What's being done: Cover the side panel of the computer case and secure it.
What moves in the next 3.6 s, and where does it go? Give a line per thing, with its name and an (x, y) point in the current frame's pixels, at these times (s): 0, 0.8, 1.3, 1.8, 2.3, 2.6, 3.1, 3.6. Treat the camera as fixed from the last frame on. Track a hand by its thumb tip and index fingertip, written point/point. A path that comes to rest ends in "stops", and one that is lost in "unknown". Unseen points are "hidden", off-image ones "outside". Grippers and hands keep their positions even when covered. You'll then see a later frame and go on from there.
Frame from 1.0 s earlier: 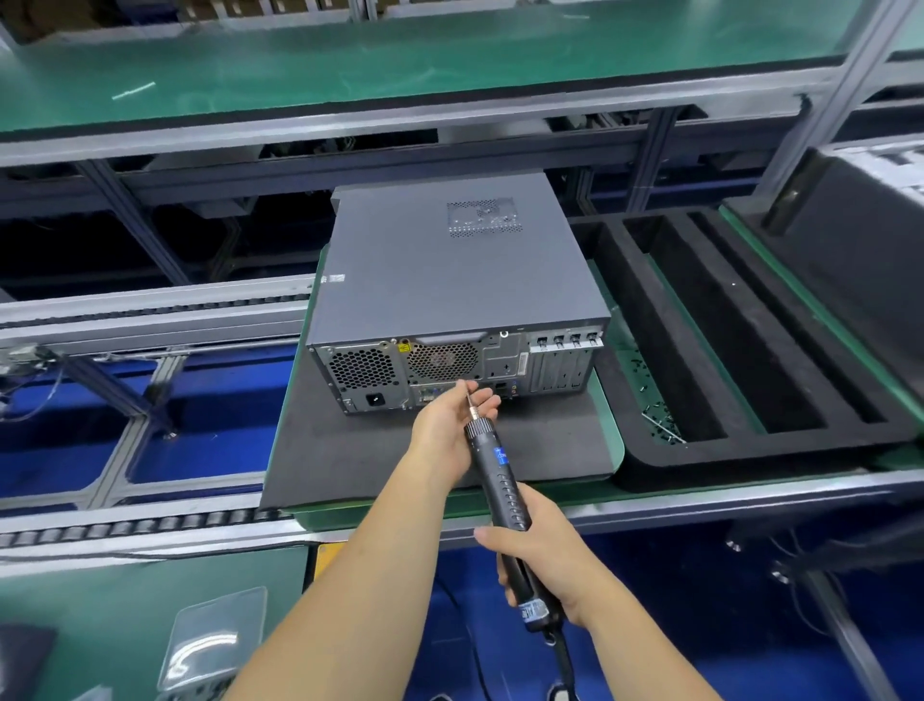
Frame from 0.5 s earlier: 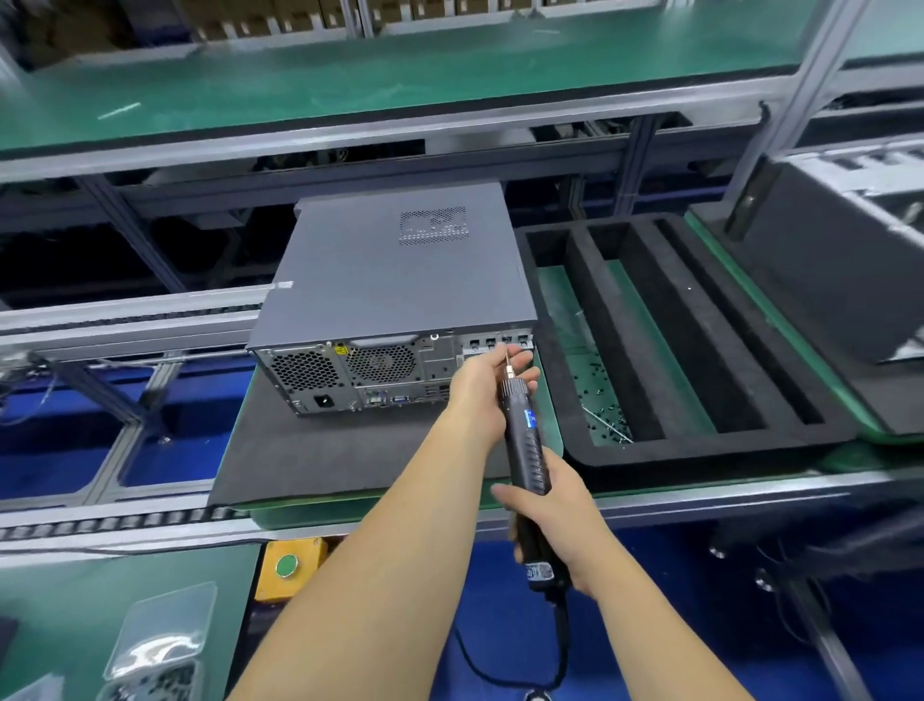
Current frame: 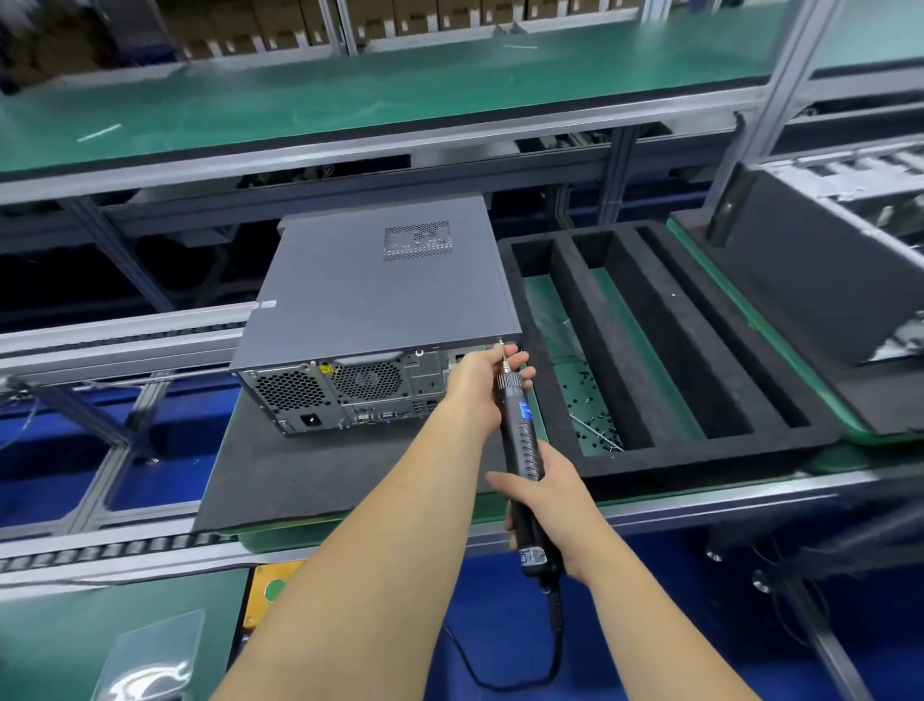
black electric screwdriver: (524, 463) (517, 458) (519, 455) (516, 455) (460, 503) (301, 560) outside outside
left hand: (504, 353)/(516, 359) (504, 351)/(513, 356) (481, 351)/(513, 366) (479, 359)/(494, 359) (460, 400)/(463, 412) (231, 487)/(259, 499) outside outside
right hand: (483, 481)/(499, 459) (475, 475)/(498, 456) (480, 457)/(489, 450) (468, 456)/(488, 445) (433, 482)/(441, 493) (277, 565)/(283, 561) outside outside

